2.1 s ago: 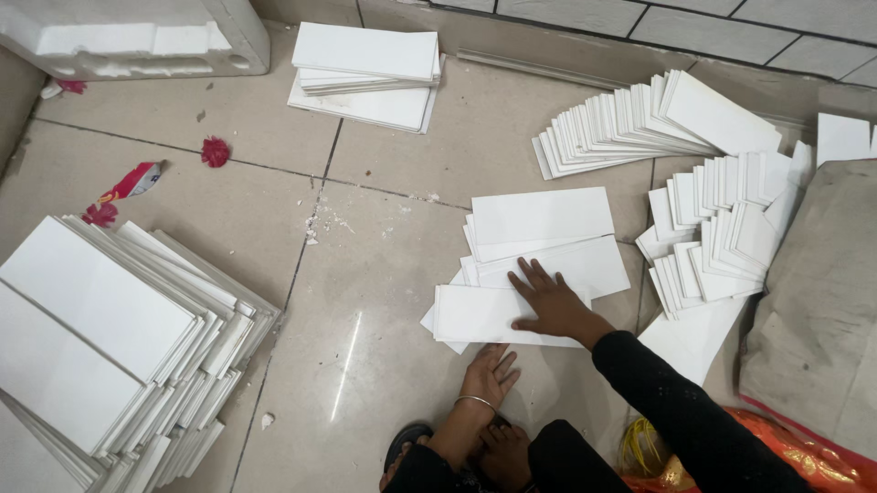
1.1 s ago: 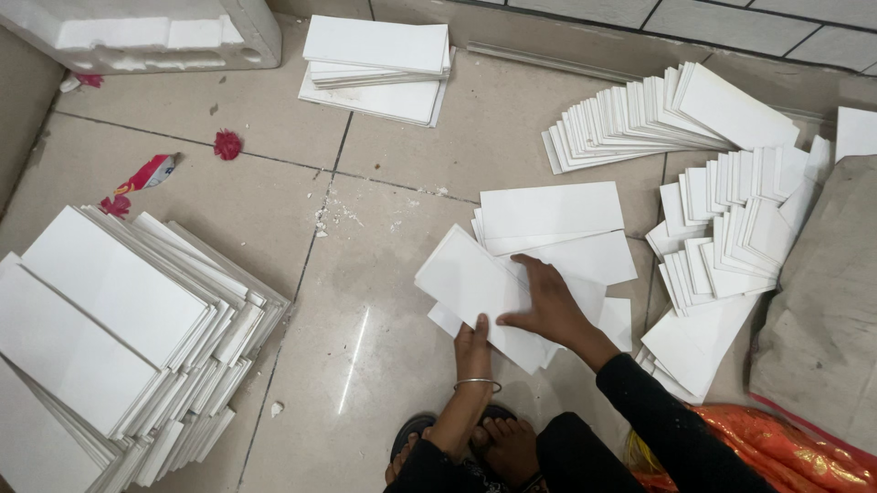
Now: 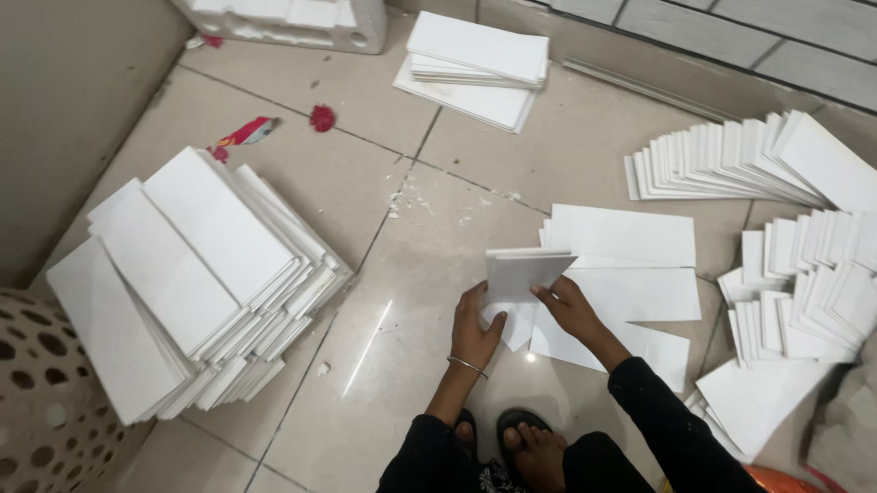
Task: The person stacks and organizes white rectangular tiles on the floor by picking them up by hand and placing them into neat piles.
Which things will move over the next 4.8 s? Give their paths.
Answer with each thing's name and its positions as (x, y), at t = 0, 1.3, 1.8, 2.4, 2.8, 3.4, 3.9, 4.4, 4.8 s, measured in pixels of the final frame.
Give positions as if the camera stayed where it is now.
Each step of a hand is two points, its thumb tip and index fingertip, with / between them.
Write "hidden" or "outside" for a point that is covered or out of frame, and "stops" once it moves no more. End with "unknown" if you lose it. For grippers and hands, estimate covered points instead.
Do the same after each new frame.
bunch of white tiles: (526, 274) (111, 301) (113, 344) stops
bunch of white tiles: hidden hidden hidden (534, 318) (512, 317) (508, 317) (485, 328) (490, 334) (507, 312)
left hand: (504, 314)/(487, 280) (184, 365)/(94, 342) (429, 327)/(415, 296) (544, 364)/(533, 354) (530, 353)/(525, 350) (520, 348)/(526, 348) (521, 348)/(526, 350) (523, 358)/(524, 355) (543, 342)/(541, 345)
right hand: (531, 285)/(530, 288) (254, 240)/(239, 212) (530, 318)/(523, 282) (556, 351)/(572, 294) (589, 283)/(600, 233) (562, 288)/(569, 240) (540, 339)/(530, 286) (532, 342)/(529, 312) (561, 321)/(556, 292)

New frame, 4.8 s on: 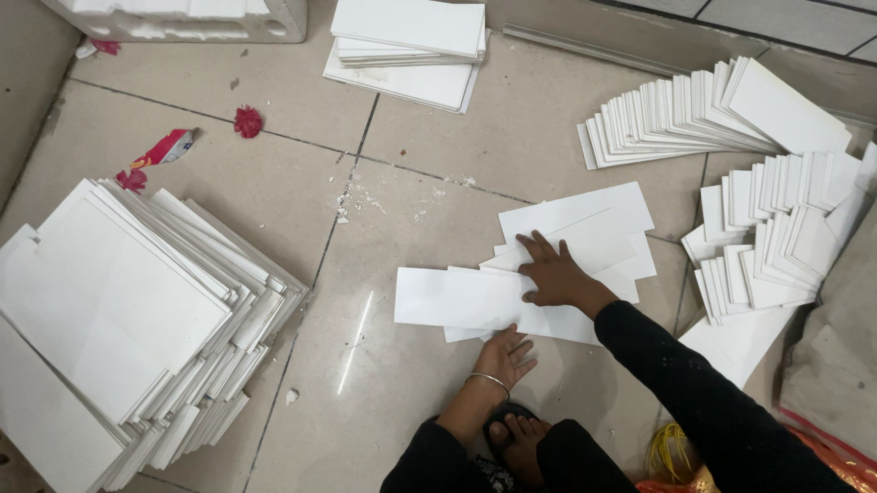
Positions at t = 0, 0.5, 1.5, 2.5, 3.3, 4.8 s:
bunch of white tiles: (473, 300) (461, 320) (424, 305) (155, 314) (61, 325) (43, 331)
left hand: (512, 327)/(513, 327) (499, 335)/(505, 335) (430, 314)/(359, 277) (138, 427)/(175, 405) (94, 379)/(23, 394) (152, 376)/(96, 349)
right hand: (529, 302)/(521, 273) (517, 312)/(503, 279) (430, 320)/(419, 304) (249, 410)/(241, 368) (219, 334)/(142, 325) (213, 319)/(176, 305)

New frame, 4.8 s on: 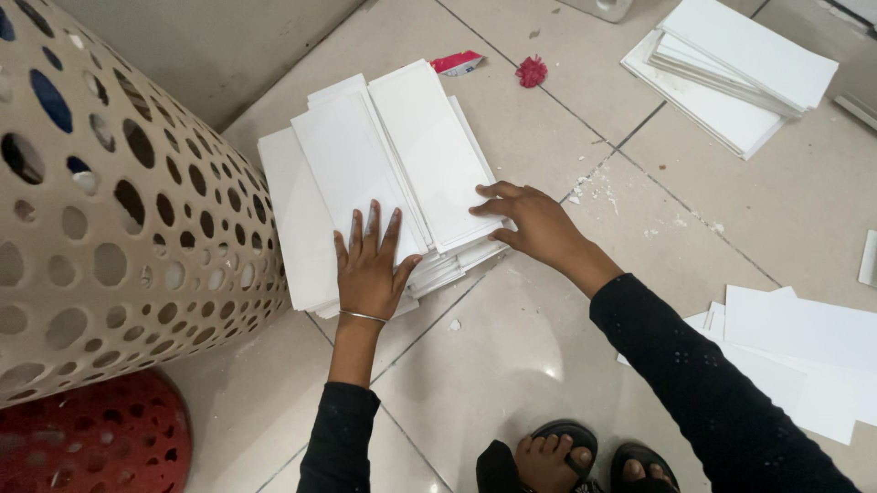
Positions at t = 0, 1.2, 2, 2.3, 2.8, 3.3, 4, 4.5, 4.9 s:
bunch of white tiles: (356, 178) (374, 188) stops
bunch of white tiles: (761, 363) (725, 381) (736, 373) (733, 377) (757, 358) (843, 367) (669, 318) (540, 253) (313, 281)
left hand: (424, 258)/(397, 213) (683, 413)/(671, 413) (700, 413)/(693, 416) (700, 413)/(693, 416) (721, 384)/(693, 366) (792, 361)/(786, 342) (647, 288)/(628, 279) (508, 327)/(514, 316) (330, 337)/(327, 321)
right hand: (494, 241)/(474, 214) (779, 399)/(790, 336) (735, 407)/(759, 339) (733, 418)/(752, 358) (763, 382)/(756, 370) (743, 360)/(748, 343) (674, 355)/(667, 340) (560, 321)/(544, 291) (460, 325)/(447, 289)

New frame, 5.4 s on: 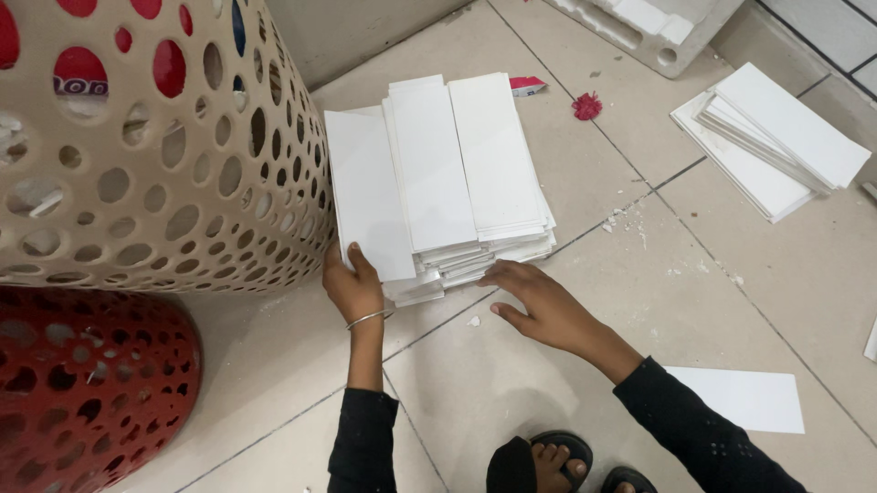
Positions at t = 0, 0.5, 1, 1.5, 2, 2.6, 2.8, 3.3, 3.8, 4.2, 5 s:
single white tile: (726, 398) (726, 398) (726, 398) (702, 400) (707, 416) (587, 211) (556, 189) (489, 164) (476, 163) (476, 163) hidden
left hand: (353, 247)/(351, 240) (392, 240)/(349, 223) (495, 276)/(465, 239) (642, 431)/(647, 390) (627, 409)/(621, 360) (580, 300)/(589, 298) (529, 248)/(508, 223) (471, 219)/(445, 183) (470, 214)/(436, 179) (701, 282)/(691, 245) outside
right hand: (491, 309)/(481, 285) (498, 314)/(489, 291) (613, 362)/(605, 336) (718, 443)/(707, 364) (721, 412)/(728, 396) (635, 308)/(630, 272) (598, 272)/(601, 231) (532, 227)/(535, 180) (676, 332)/(672, 304) outside outside

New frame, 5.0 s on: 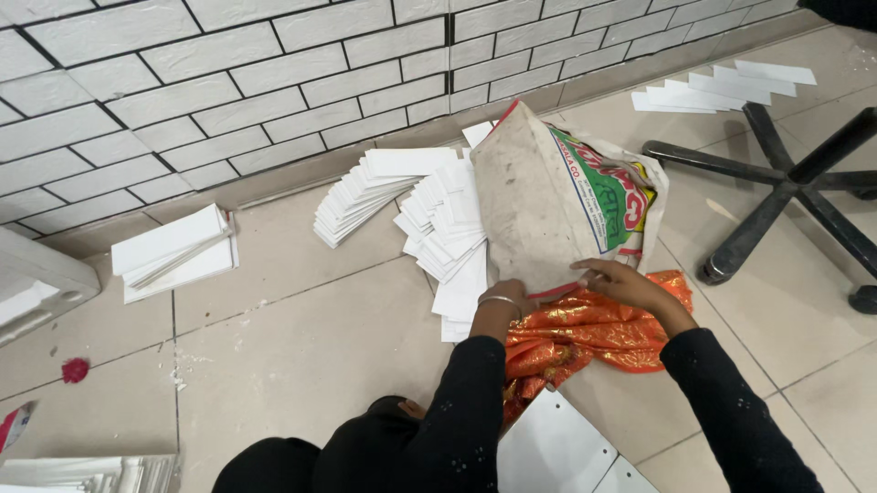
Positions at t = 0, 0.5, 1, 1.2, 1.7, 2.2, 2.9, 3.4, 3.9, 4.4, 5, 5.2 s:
printed canvas shopping bag: (565, 203) (555, 192) (546, 189) (557, 200) (676, 264) (640, 271) (582, 247) stops
shiny orange cloth: (589, 333) (589, 333) (589, 333) (597, 334) (554, 369) stops
bunch of white tiles: (462, 288) (462, 288) (462, 288) (462, 288) (462, 288) (462, 288) (459, 294) (469, 291) (470, 289) (470, 289) (461, 293) (437, 276)
left hand: (540, 302)/(525, 294) (596, 274)/(588, 280) (571, 251)/(566, 263) (569, 251)/(566, 264) (600, 280)/(597, 284) (557, 269)/(553, 278) (449, 306)/(428, 301) (467, 316)/(453, 317) (478, 310)/(453, 316) (464, 313)/(449, 307) (446, 308)/(439, 314) (415, 268)/(411, 273)
right hand: (589, 285)/(574, 267) (585, 255)/(595, 267) (590, 246)/(604, 265) (648, 249)/(661, 260) unknown

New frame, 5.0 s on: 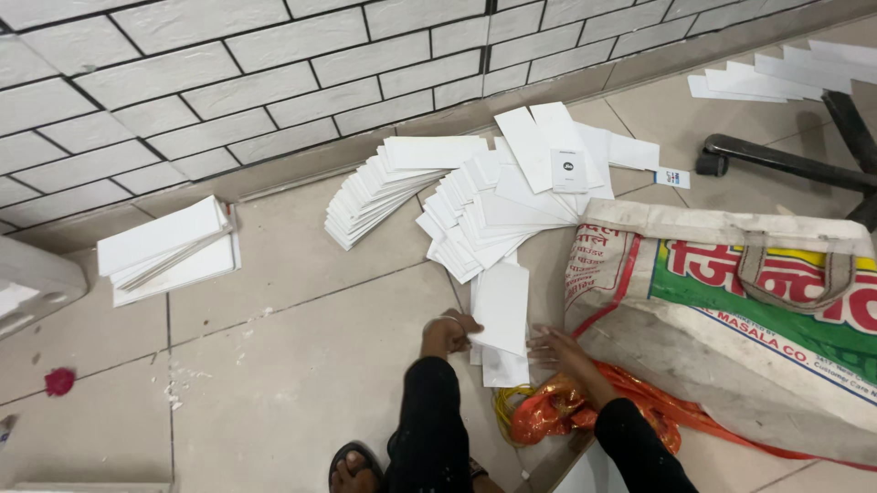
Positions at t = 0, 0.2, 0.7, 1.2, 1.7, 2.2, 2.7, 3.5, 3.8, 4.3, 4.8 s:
bunch of white tiles: (500, 310) (479, 298) (239, 116) outside outside outside outside outside outside outside outside
left hand: (484, 327)/(475, 331) (457, 289)/(451, 293) (214, 256)/(162, 226) (79, 298)/(1, 327) outside outside/(18, 316) outside outside outside outside outside
right hand: (544, 333)/(533, 329) (526, 296)/(498, 308) (248, 169)/(262, 145) (127, 378)/(112, 334) outside/(1, 434) (146, 491)/outside (146, 446)/(106, 336) (191, 420)/(88, 370) (99, 491)/(21, 446) outside outside

